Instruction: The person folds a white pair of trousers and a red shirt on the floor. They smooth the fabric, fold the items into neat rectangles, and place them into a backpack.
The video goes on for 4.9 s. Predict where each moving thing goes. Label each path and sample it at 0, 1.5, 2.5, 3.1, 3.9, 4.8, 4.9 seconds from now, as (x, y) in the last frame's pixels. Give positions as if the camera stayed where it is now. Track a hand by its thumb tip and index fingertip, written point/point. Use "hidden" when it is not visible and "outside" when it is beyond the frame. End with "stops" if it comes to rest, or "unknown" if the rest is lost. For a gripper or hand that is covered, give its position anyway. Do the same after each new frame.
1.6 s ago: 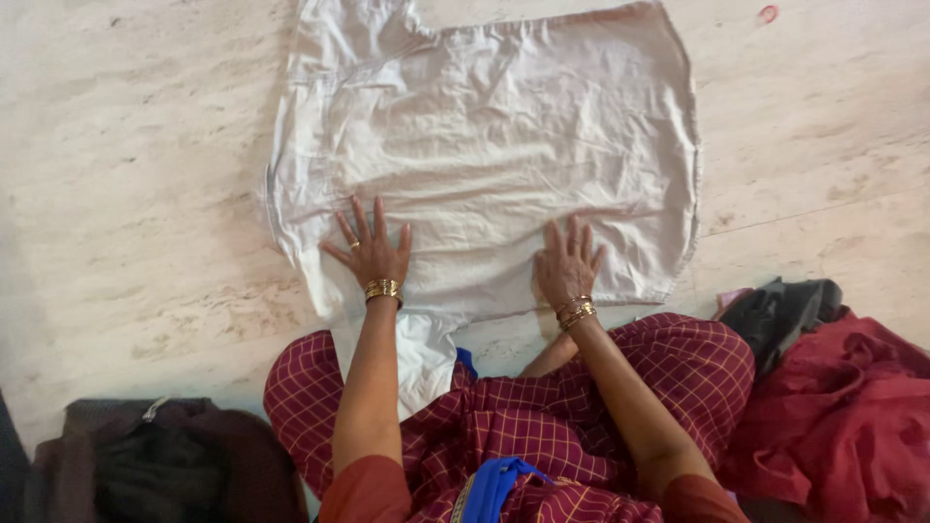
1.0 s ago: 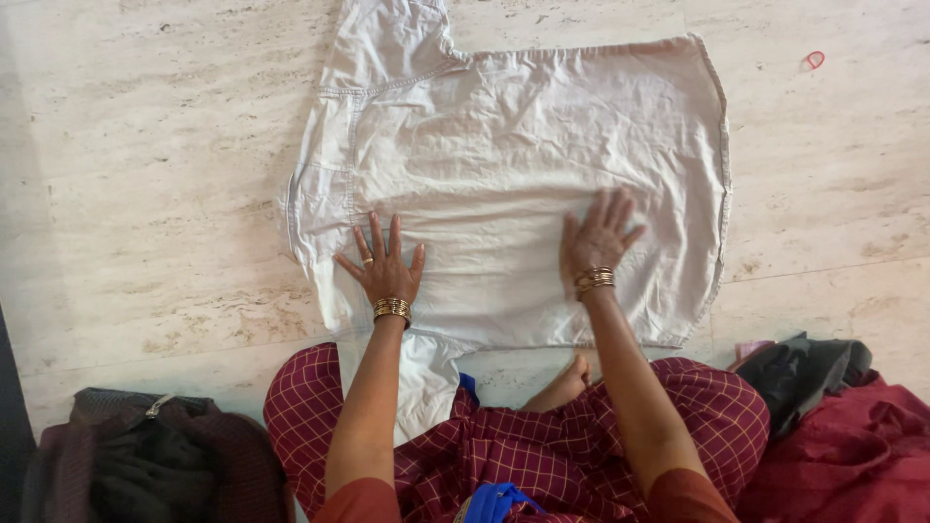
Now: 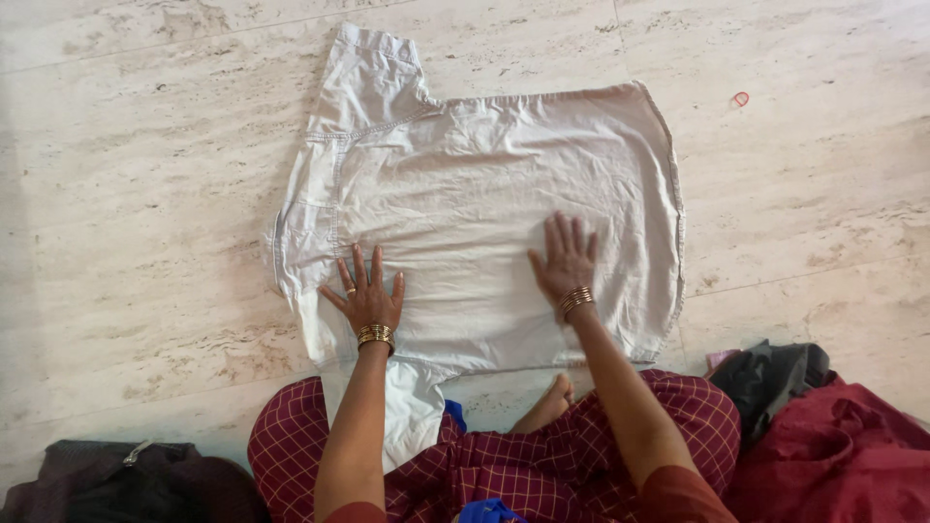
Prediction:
white shirt: (472, 235) (494, 291) (485, 282) (498, 241) (508, 227) (475, 275) (475, 275)
left hand: (400, 275)/(377, 247) (423, 385)/(418, 364) (414, 383)/(417, 374) (379, 339)/(387, 324) (441, 299)/(435, 275) (433, 369)/(414, 338) (432, 373)/(412, 338)
right hand: (530, 249)/(551, 216) (614, 355)/(621, 346) (641, 346)/(636, 339) (654, 302)/(659, 293) (631, 244)/(656, 227) (590, 324)/(620, 295) (587, 327)/(617, 296)

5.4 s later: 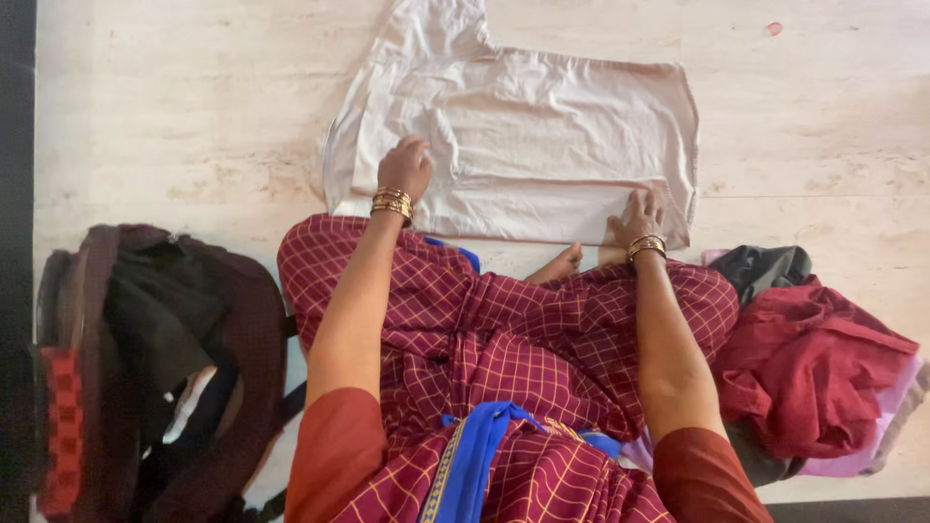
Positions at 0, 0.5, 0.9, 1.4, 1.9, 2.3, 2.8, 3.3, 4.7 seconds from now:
white shirt: (506, 142) (502, 147) (515, 134) (516, 141) (519, 181) (512, 185) (503, 183) stops
left hand: (425, 161)/(425, 148) (471, 122)/(474, 115) (494, 24)/(514, 6) (471, 102)/(466, 100) (462, 177)/(462, 178) (442, 159)/(441, 157) (376, 137)/(362, 132) (351, 137)/(328, 119) (439, 180)/(426, 147)
right hand: (606, 217)/(634, 187) (642, 168)/(645, 168) (676, 56)/(675, 24) (686, 118)/(679, 114) (663, 188)/(659, 185) (549, 199)/(561, 171) stops

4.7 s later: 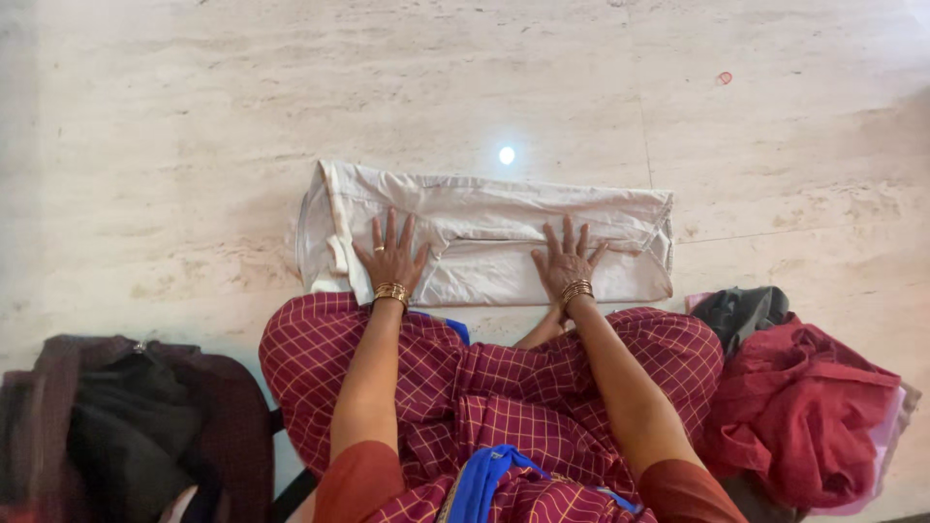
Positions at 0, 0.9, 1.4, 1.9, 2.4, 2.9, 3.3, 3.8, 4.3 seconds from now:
white shirt: (482, 240) (482, 240) (482, 240) (482, 240) (482, 240) (468, 234) (470, 246) (431, 255) (416, 237)
left hand: (427, 245)/(411, 214) (475, 224)/(459, 198) (468, 242)/(455, 213) (468, 241)/(456, 212) (458, 237)/(447, 208) (507, 259)/(504, 225) (505, 249)/(502, 238) (497, 249)/(482, 232) (478, 231)/(452, 206)
right hand: (532, 253)/(546, 225) (495, 232)/(506, 204) (591, 217)/(609, 195) (497, 226)/(503, 201) (611, 214)/(625, 194) (619, 235)/(637, 231) (632, 235)/(632, 235) (542, 267)/(540, 255) (529, 293)/(539, 270)

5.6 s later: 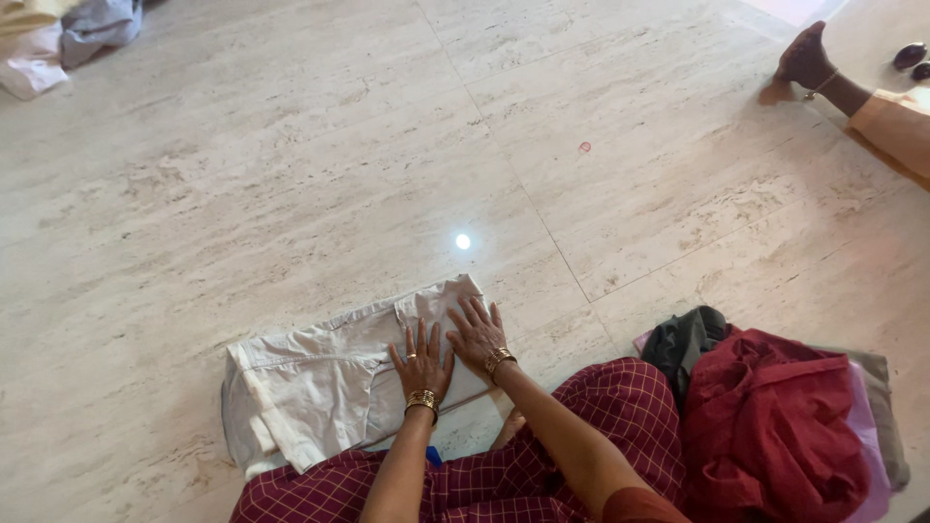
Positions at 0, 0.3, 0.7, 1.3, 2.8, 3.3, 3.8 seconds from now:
white shirt: (363, 375) (361, 375) (349, 384) (328, 365) (387, 358) (373, 361) (368, 357)
left hand: (451, 349)/(434, 323) (453, 355)/(435, 328) (432, 345)/(430, 329) (360, 376)/(345, 356) (434, 357)/(417, 331) (424, 358)/(401, 329) (310, 395)/(274, 398)
right hand: (450, 333)/(453, 307) (472, 345)/(491, 327) (444, 345)/(458, 326) (426, 371)/(436, 349) (419, 335)/(421, 309) (429, 328)/(438, 299) (431, 332)/(443, 320)

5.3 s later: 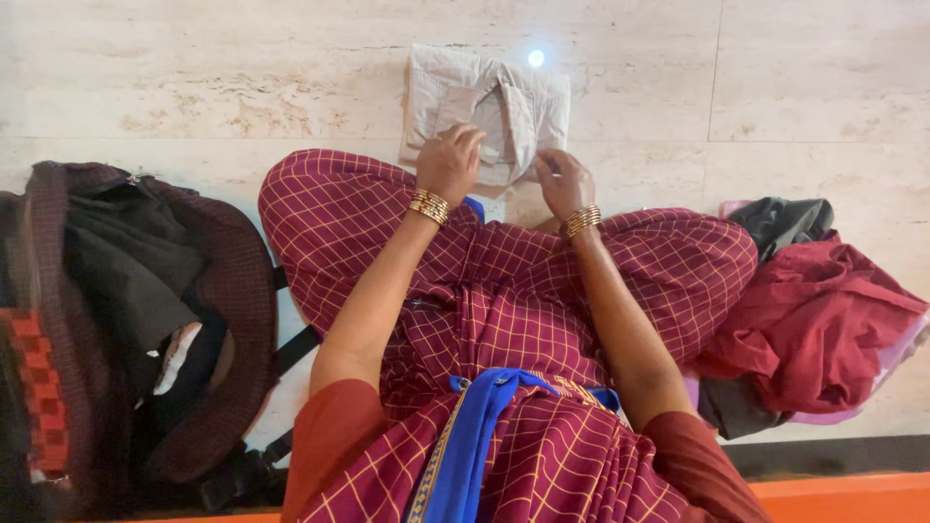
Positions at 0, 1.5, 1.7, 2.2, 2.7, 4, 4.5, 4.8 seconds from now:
white shirt: (487, 113) (488, 133) (479, 136) (245, 351) (115, 438) (242, 519) stops
red shirt: (811, 327) (811, 327) (811, 327) (811, 327) (811, 327) (811, 327) (811, 327) (862, 402)
left hand: (479, 146)/(481, 135) (455, 97)/(428, 96) (449, 98)/(422, 103) (240, 326)/(232, 315) (90, 410)/(91, 420) unknown
right hand: (538, 160)/(541, 151) (534, 120)/(537, 119) (526, 120)/(527, 113) (309, 270)/(306, 231) (205, 360)/(164, 325) (514, 321)/(507, 299) (831, 409)/(859, 404) (892, 434)/(913, 444)

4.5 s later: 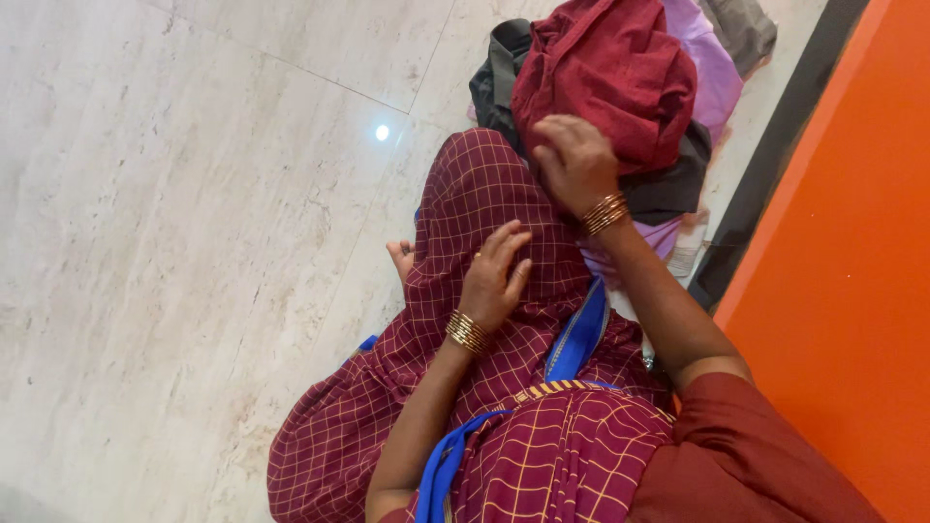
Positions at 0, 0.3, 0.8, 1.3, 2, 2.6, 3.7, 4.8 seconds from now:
red shirt: (607, 80) (651, 79) (322, 268) (342, 286) (335, 338) (331, 306) (258, 285) (74, 230)
left hand: (523, 263)/(518, 235) (512, 249)/(511, 230) (340, 247)/(346, 233) (248, 381)/(254, 365) (247, 405)/(257, 387) (346, 383)/(340, 385) (115, 313)/(114, 284) (186, 306)/(80, 349)
right hand: (532, 153)/(535, 128) (641, 89)/(663, 73) (406, 413)/(388, 412) (397, 239)/(382, 240) (424, 334)/(393, 299) (417, 308)/(412, 298) (103, 296)/(42, 283) unknown

